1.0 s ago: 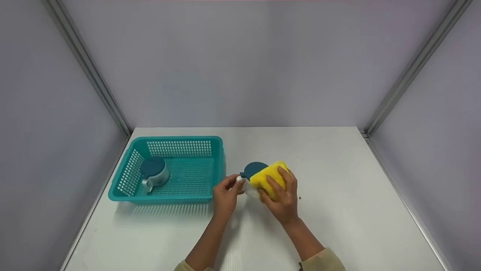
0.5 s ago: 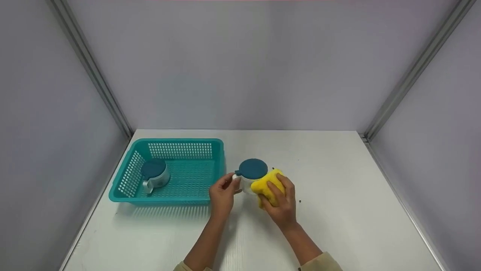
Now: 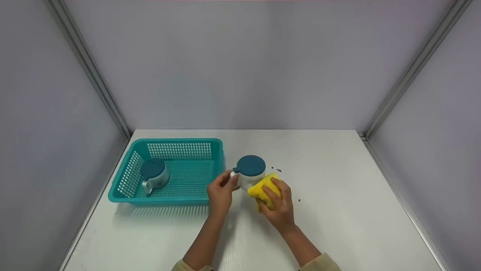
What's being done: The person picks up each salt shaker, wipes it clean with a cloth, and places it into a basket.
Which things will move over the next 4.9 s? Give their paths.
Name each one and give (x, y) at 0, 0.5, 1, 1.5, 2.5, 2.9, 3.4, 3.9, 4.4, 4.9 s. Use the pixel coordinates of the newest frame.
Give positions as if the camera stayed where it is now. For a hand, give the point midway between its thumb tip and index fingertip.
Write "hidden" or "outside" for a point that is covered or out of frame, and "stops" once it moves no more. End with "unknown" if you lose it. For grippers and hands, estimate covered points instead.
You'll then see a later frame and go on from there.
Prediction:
left hand: (234, 173) (233, 171) (234, 171) (239, 174) (246, 175) (241, 172) (239, 171) (242, 174) (243, 173) (238, 170)

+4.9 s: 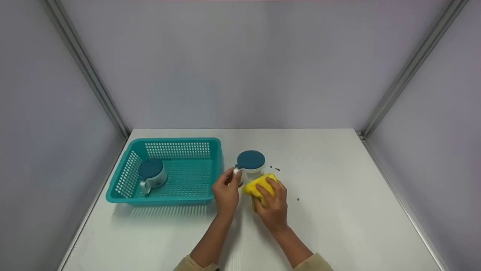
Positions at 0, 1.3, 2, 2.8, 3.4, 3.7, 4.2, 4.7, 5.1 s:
clear salt shaker with blue lid and handle: (250, 166) (254, 174) (250, 173) (239, 169) (219, 167) (207, 164) (197, 165) stops
yellow cloth: (260, 187) (273, 191) (274, 196) (296, 188) (297, 194) stops
left hand: (237, 169) (236, 173) (233, 172) (221, 169) (202, 169) (190, 167) (183, 165) stops
right hand: (254, 190) (275, 176) (272, 181) (293, 180) (295, 186) stops

